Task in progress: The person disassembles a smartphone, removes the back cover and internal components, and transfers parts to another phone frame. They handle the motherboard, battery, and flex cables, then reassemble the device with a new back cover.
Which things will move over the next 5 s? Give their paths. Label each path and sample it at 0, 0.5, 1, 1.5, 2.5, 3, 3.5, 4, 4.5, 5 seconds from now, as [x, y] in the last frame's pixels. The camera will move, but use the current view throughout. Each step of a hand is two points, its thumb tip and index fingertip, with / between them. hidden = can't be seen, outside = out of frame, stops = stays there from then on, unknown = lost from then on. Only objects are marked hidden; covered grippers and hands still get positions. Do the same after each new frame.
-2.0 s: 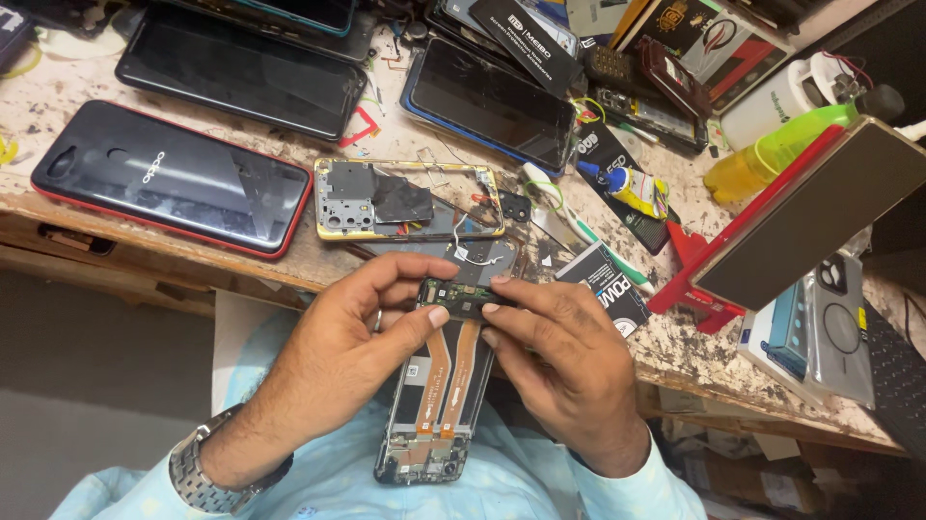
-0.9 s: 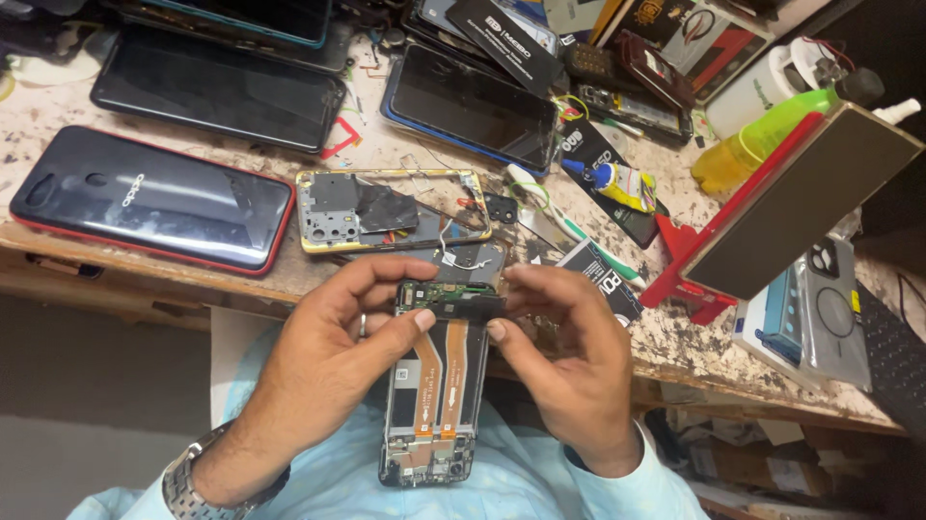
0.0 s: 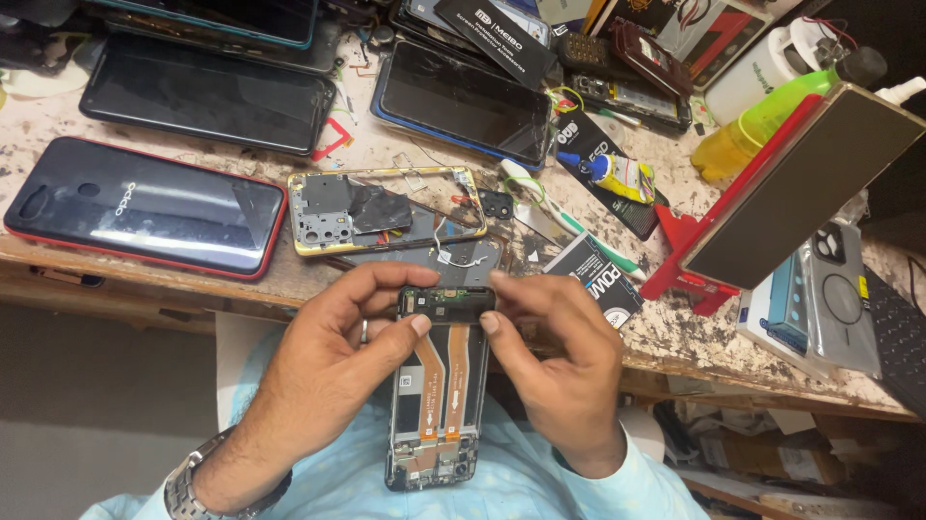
opened smartphone with orange flex cables: [438, 387] [441, 387] [443, 378] [441, 379] [442, 370] [428, 345] [403, 307] [478, 351] [473, 361] [451, 372]
left hand: [416, 327]/[429, 282] [427, 327]/[438, 288] [432, 332]/[438, 292] [438, 327]/[444, 305] [440, 376]/[453, 340] [386, 301]/[386, 269] [330, 283]/[318, 233] [442, 413]/[460, 365] [453, 370]/[465, 352] [433, 336]/[443, 337]
right hand: [491, 321]/[500, 280] [493, 312]/[489, 291] [488, 320]/[485, 302] [482, 325]/[483, 302] [482, 373]/[485, 342] [473, 375]/[486, 289] [499, 351]/[504, 285] [542, 270]/[548, 214] [501, 307]/[515, 238] [479, 328]/[498, 253]

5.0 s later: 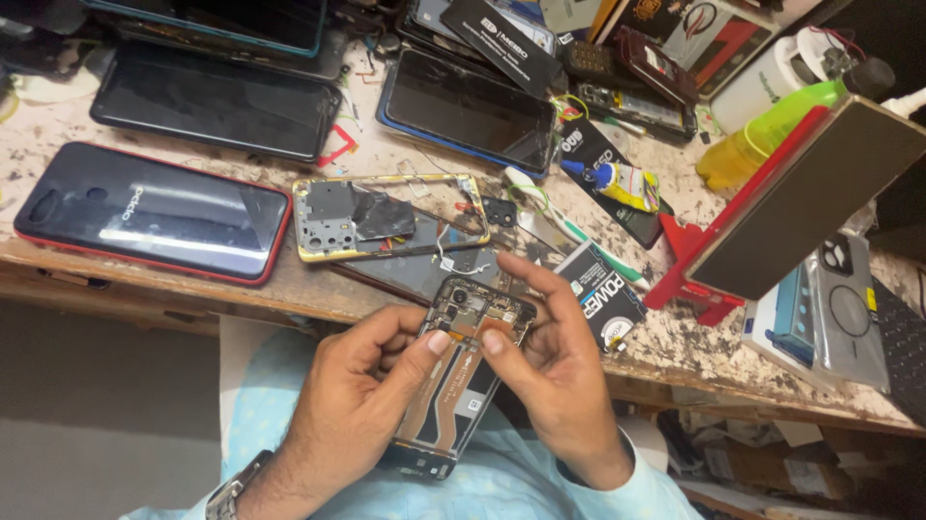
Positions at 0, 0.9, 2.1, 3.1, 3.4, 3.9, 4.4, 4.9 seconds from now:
opened smartphone with orange flex cables: [456, 378] [436, 382] [420, 402] [369, 361] [376, 356] [359, 354] stops
left hand: [438, 343]/[448, 343] [430, 363]/[439, 329] [437, 365]/[434, 360] [347, 306]/[361, 275] [359, 305]/[367, 278] [339, 306]/[344, 262] [341, 308]/[352, 274] [338, 313]/[345, 276]
right hand: [484, 335]/[503, 259] [470, 332]/[483, 263] [482, 312]/[486, 307] [698, 291]/[712, 287] [653, 301]/[663, 301] [627, 309]/[638, 301] [561, 316]/[565, 307] [541, 307]/[549, 301]

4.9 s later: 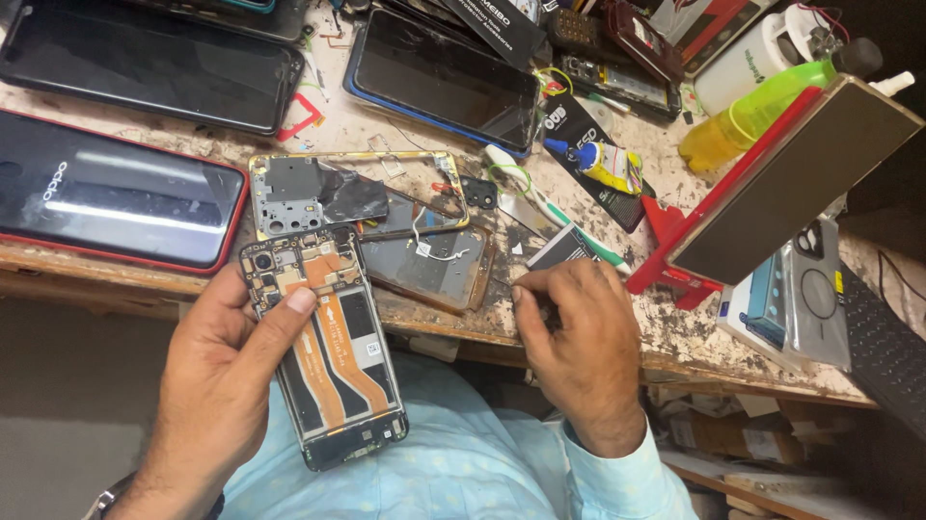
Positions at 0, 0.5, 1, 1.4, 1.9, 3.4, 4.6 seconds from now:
opened smartphone with orange flex cables: [324, 347] [320, 351] [297, 362] [306, 356] [313, 367] [369, 381] [364, 390]
gold phone mid-frame: [359, 195] [359, 195] [377, 190] [424, 187] [416, 208] [443, 172] [432, 246]
grey phone back cover: [402, 250] [402, 250] [402, 250] [401, 197] [404, 210] [384, 229] [384, 229]
left hand: [300, 300]/[308, 260] [291, 305]/[302, 258] [265, 316]/[280, 279] [278, 310]/[288, 272] [291, 318]/[302, 275] [393, 347]/[405, 258] [387, 360]/[402, 267]
right hand: [519, 294]/[528, 288] [512, 262]/[508, 240] [468, 237]/[469, 221] [503, 237]/[502, 212] [499, 244]/[499, 219] [548, 216]/[536, 208] [509, 281]/[509, 251]

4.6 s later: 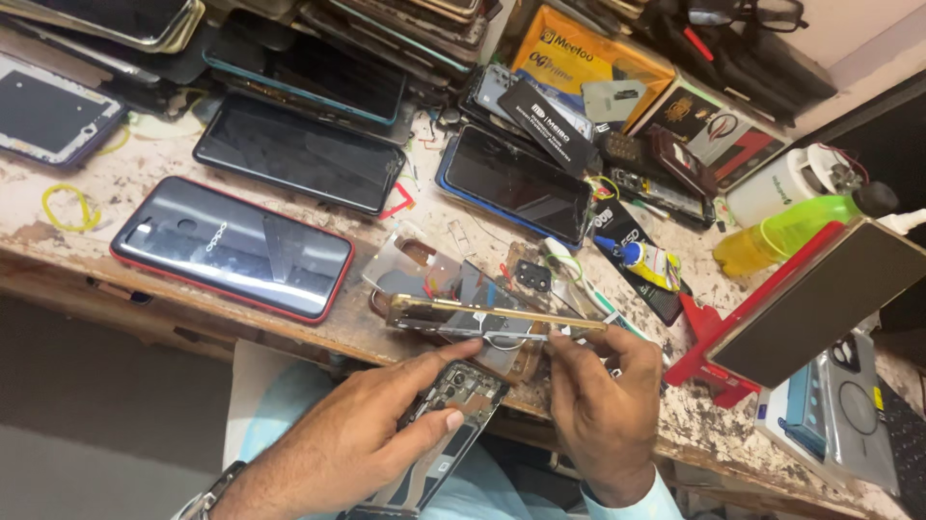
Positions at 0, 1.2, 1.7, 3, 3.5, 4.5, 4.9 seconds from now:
gold phone mid-frame: [496, 321] [505, 320] [485, 273] [469, 299] stops
black POWER battery: hidden hidden hidden [615, 337] [591, 335] [615, 356] [625, 353]
left hand: [455, 420]/[471, 337] [455, 424]/[472, 342] [465, 420]/[480, 344] [450, 416]/[465, 341] [462, 421]/[477, 345] [459, 420]/[478, 345] [430, 406]/[443, 363]
right hand: [557, 359]/[561, 332] [575, 355]/[579, 337] [576, 332]/[575, 315] [640, 347]/[623, 353] [602, 329]/[595, 332] [614, 340]/[620, 321] [608, 369]/[619, 357]

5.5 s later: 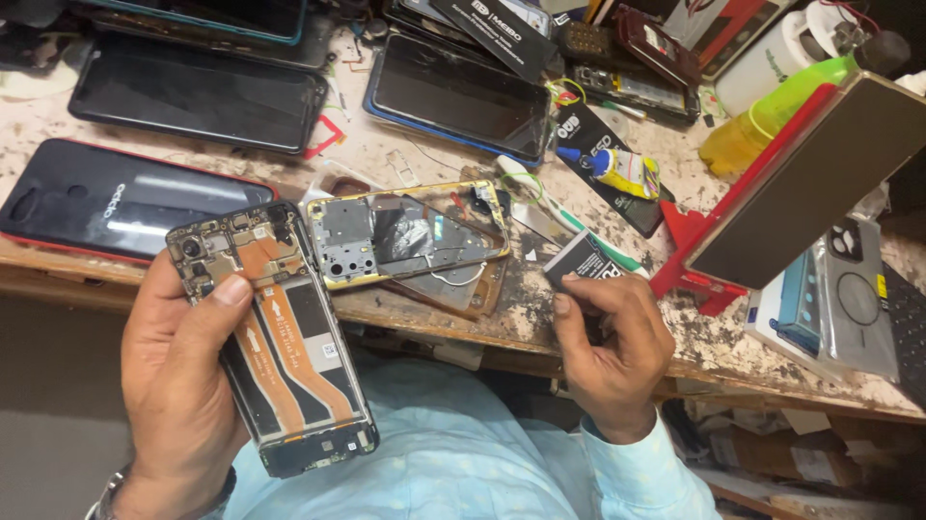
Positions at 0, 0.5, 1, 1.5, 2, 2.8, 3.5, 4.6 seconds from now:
opened smartphone with orange flex cables: [275, 338] [263, 353] [307, 370] [307, 377] [322, 390] [325, 384] [327, 390] [323, 366]
gold phone mid-frame: [408, 234] [408, 234] [407, 235] [429, 227] [448, 193] [528, 162] [642, 180] [910, 213]
left hand: [233, 281]/[244, 236] [226, 298]/[239, 260] [306, 309]/[308, 242] [317, 314]/[323, 241] [345, 332]/[359, 255] [352, 327]/[360, 259] [355, 331]/[361, 264] [344, 319]/[349, 243]
right hand: [562, 294]/[573, 283] [547, 294]/[556, 281] [491, 277]/[486, 246] [501, 264]/[501, 249] [524, 249]/[525, 235] [610, 208]/[611, 199] [750, 230]/[753, 215] outside

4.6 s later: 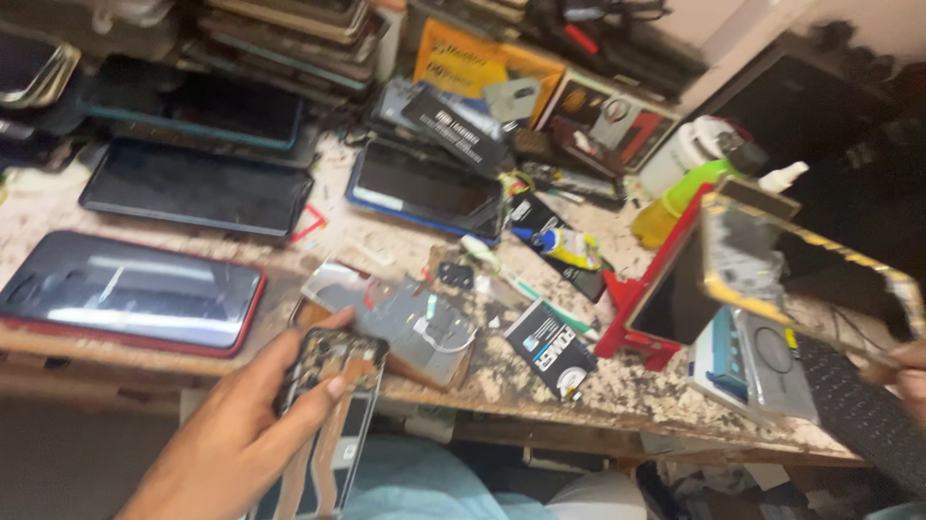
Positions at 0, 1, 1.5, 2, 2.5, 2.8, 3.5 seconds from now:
opened smartphone with orange flex cables: [321, 430] [283, 370] [209, 368] [292, 364] [369, 381] [393, 376] [394, 308]
gold phone mid-frame: [813, 282] [456, 288] [425, 313] [408, 317] [408, 304] [408, 304] hidden
left hand: [343, 385]/[348, 316] [239, 349]/[229, 298] [149, 355]/[137, 309] [236, 350]/[221, 303] [337, 387]/[327, 325] [353, 395]/[349, 335] [229, 376]/[200, 332]
right hand: [884, 375]/[881, 369] [520, 366]/[525, 352] [475, 381]/[477, 368] [461, 383]/[462, 359] [376, 471]/[397, 365] [412, 438]/[429, 357] [408, 368]/[423, 290]

